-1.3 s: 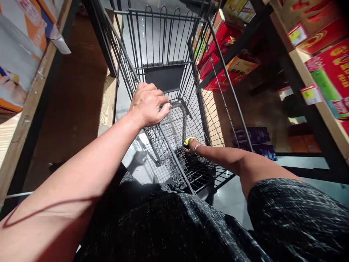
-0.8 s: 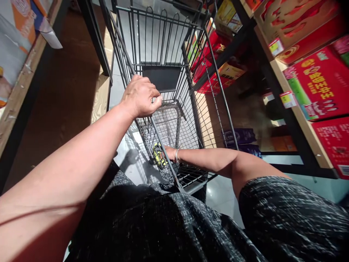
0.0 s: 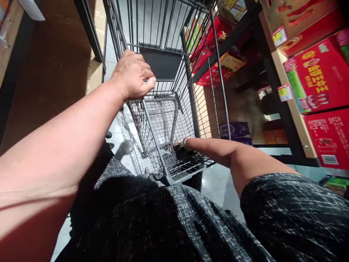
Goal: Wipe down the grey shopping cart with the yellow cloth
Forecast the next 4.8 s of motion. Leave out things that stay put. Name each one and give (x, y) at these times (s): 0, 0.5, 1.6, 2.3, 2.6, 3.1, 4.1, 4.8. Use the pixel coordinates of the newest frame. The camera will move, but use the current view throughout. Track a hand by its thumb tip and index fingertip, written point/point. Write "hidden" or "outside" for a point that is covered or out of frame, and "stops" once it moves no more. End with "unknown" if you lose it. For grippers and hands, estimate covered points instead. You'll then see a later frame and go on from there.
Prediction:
grey wire shopping cart: (166, 98) (168, 98) (171, 100) (182, 106) (186, 108) (193, 113) (216, 104) (208, 97)
yellow cloth: (185, 141) (203, 137) (183, 160) (170, 139) (170, 139) (217, 134) (211, 59) (151, 57)
left hand: (155, 78)/(156, 84) (159, 81)/(157, 87) (157, 81)/(153, 85) (158, 85)/(149, 95) (167, 90)/(158, 100) (204, 111)/(188, 108) (130, 81)/(126, 55) (157, 67)/(141, 76)

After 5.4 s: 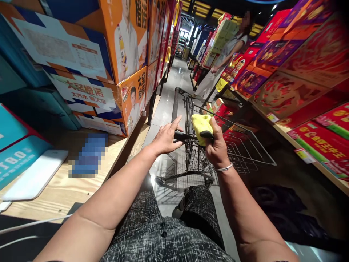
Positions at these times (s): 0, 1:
yellow cloth: (202, 128) (172, 136)
left hand: (181, 143)/(184, 115) (185, 117)/(179, 124)
right hand: (205, 136)/(212, 117) (173, 143)/(165, 140)

